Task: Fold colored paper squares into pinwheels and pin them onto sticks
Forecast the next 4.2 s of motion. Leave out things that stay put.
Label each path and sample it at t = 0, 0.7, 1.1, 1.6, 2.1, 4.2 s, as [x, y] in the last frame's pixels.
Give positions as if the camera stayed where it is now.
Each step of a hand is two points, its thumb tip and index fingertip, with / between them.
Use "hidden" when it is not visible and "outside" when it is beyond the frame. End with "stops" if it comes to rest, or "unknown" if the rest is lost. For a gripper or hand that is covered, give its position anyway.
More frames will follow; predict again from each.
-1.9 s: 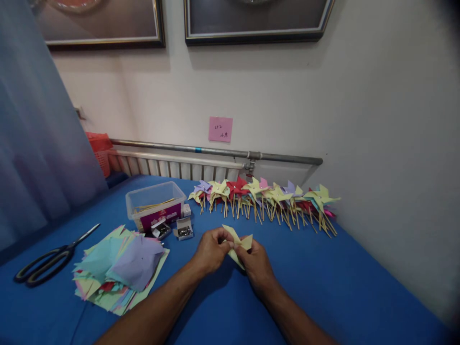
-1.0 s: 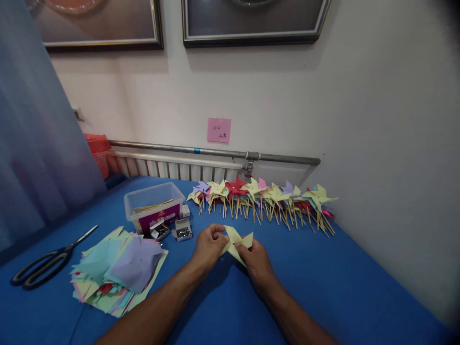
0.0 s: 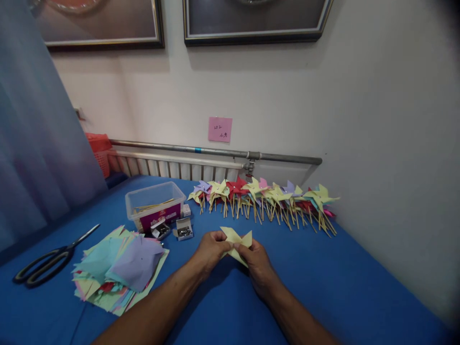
left hand: [237, 244]/[228, 245] [234, 243]/[230, 244] [232, 229]/[228, 245] [230, 226]/[228, 243] [230, 229]/[224, 243] [165, 182]/[167, 184]

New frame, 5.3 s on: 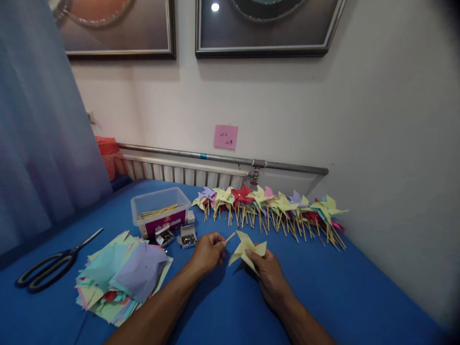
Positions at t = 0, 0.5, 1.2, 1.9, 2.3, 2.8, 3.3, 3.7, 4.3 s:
thin wooden stick: [224, 242] [223, 241] [220, 245] [223, 245] [231, 254] stops
left hand: [225, 243]/[226, 246] [223, 241]/[224, 243] [222, 236]/[221, 245] [219, 249]/[223, 251] [231, 252]/[232, 263] stops

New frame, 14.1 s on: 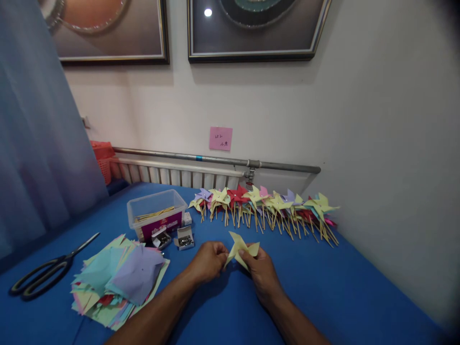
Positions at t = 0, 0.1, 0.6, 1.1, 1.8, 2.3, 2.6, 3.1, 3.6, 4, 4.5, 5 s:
left hand: [226, 256]/[228, 259] [227, 256]/[228, 259] [227, 257]/[229, 259] [228, 257]/[229, 259] [226, 258]/[229, 259] [228, 256]/[228, 259] [228, 257]/[229, 259] [228, 258]/[229, 260] [227, 258]/[229, 260] [227, 259]/[229, 261] [228, 261]/[228, 263] [228, 265]/[230, 265]

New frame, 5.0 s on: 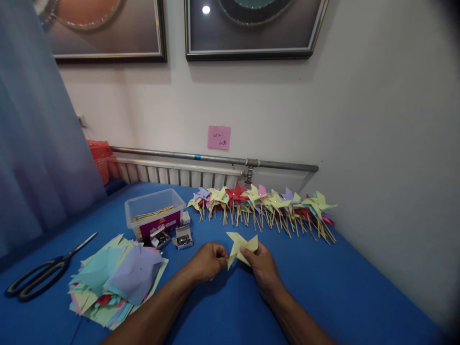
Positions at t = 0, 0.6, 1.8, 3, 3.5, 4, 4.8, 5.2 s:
yellow paper pinwheel: [241, 247] [242, 247] [243, 246] [241, 246] [238, 240] [229, 232] stops
thin wooden stick: hidden hidden hidden [224, 267] [224, 262] [224, 255] [227, 257] [227, 258]
left hand: [226, 264]/[228, 264] [226, 264]/[227, 263] [225, 263]/[227, 263] [225, 266]/[227, 266] [223, 261]/[224, 261] [224, 256]/[222, 255] [225, 259]/[224, 257] [228, 257]/[226, 259]
right hand: [239, 245]/[242, 243] [241, 244]/[242, 243] [241, 244]/[242, 241] [241, 242]/[241, 239] [250, 235]/[245, 242] [236, 248]/[236, 257] [227, 266]/[228, 274] [228, 266]/[227, 274]

